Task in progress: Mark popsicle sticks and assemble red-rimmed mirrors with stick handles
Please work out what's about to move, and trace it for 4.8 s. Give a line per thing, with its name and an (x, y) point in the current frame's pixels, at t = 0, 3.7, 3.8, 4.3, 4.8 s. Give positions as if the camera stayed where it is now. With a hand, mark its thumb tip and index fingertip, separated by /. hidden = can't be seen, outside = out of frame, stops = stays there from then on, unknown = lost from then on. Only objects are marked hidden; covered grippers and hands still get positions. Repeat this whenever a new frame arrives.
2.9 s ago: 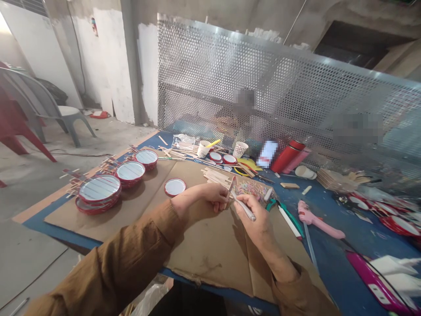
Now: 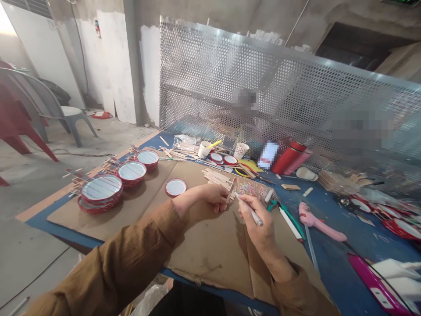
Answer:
white marker pen: (253, 213) (224, 207) (234, 212) (244, 216) (245, 214)
right hand: (242, 203)/(238, 200) (214, 214)/(215, 196) (223, 215)/(224, 200) (235, 206)/(236, 204) (235, 205)/(236, 203)

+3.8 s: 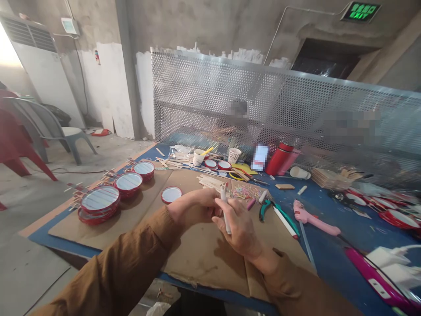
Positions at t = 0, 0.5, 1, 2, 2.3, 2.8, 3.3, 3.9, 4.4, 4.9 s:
white marker pen: (225, 212) (236, 216) (238, 214) stops
right hand: (215, 216)/(216, 201) (228, 208)/(228, 205) stops

